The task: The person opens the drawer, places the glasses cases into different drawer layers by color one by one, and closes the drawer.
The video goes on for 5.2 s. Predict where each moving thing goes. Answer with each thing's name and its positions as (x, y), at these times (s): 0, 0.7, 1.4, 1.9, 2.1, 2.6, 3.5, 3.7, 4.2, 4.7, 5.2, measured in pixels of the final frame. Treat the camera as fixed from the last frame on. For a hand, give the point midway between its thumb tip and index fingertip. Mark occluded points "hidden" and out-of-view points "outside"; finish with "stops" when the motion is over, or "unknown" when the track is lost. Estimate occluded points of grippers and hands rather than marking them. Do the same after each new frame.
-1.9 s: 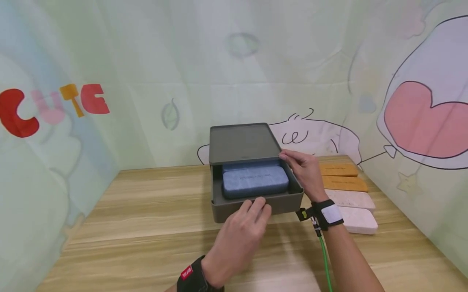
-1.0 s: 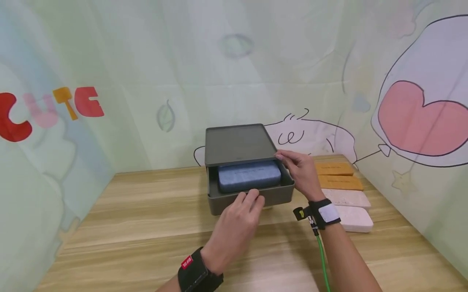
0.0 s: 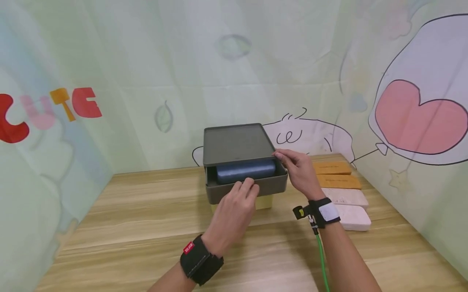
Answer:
dark gray drawer with white knob: (246, 183) (244, 178) (242, 174) (242, 172) stops
left hand: (246, 193) (244, 184) (241, 178) (240, 176) (240, 175) (238, 172) (237, 192) (236, 192) (237, 190) (237, 191) (236, 194)

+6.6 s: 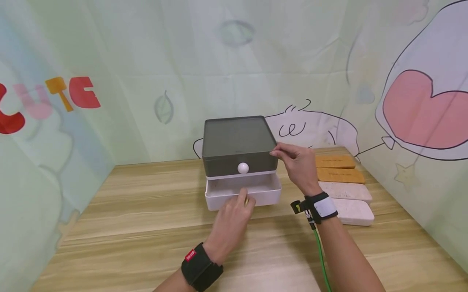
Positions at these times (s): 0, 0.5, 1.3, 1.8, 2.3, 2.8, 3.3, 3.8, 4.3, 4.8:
white drawer: (243, 192) (243, 195) (244, 199) (245, 202) (246, 205) (247, 207) (247, 209) stops
left hand: (236, 203) (236, 210) (238, 217) (241, 222) (245, 226) (247, 230) (247, 236) (249, 241) stops
right hand: (263, 152) (262, 152) (262, 151) (263, 151) (263, 151) (263, 153) (262, 154) (267, 152) (285, 174) (317, 196)

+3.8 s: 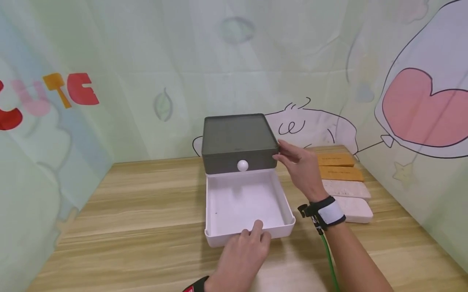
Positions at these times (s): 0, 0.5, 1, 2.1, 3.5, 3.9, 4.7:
white glasses case: (347, 209) (347, 209) (347, 209) (340, 210) (337, 207) (338, 204) (333, 196)
right hand: (267, 150) (285, 172) (316, 194) (328, 210) (323, 207) (325, 204) (322, 197)

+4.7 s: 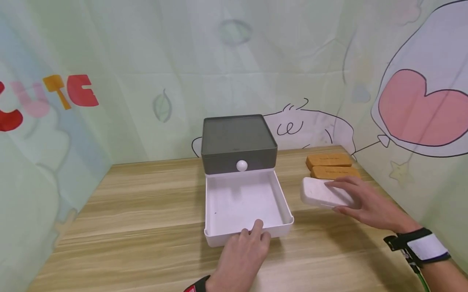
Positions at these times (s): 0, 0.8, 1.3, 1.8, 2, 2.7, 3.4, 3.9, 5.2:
white glasses case: (330, 194) (314, 184) (294, 183) (277, 184) (273, 183) (252, 187) (246, 192) stops
right hand: (320, 196) (304, 188) (288, 187) (269, 187) (264, 186) (244, 190) (238, 194) stops

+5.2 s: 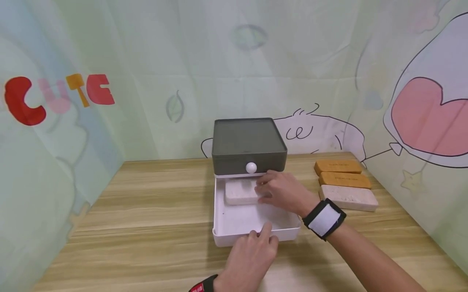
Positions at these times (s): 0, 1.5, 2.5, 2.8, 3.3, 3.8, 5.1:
right hand: (248, 197) (255, 189) (322, 186) (326, 190) (331, 195) stops

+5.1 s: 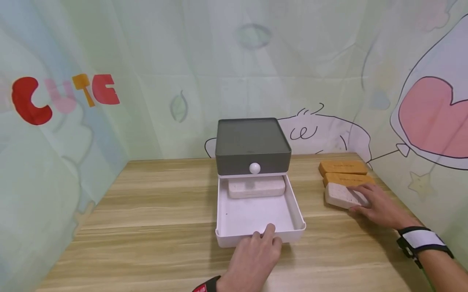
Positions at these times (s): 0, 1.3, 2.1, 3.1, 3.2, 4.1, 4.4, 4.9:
white glasses case: (352, 198) (347, 190) (335, 189) (310, 191) (306, 191) (278, 196) (268, 198) (261, 204)
right hand: (337, 198) (333, 191) (323, 190) (298, 193) (295, 192) (267, 198) (257, 202) (250, 210)

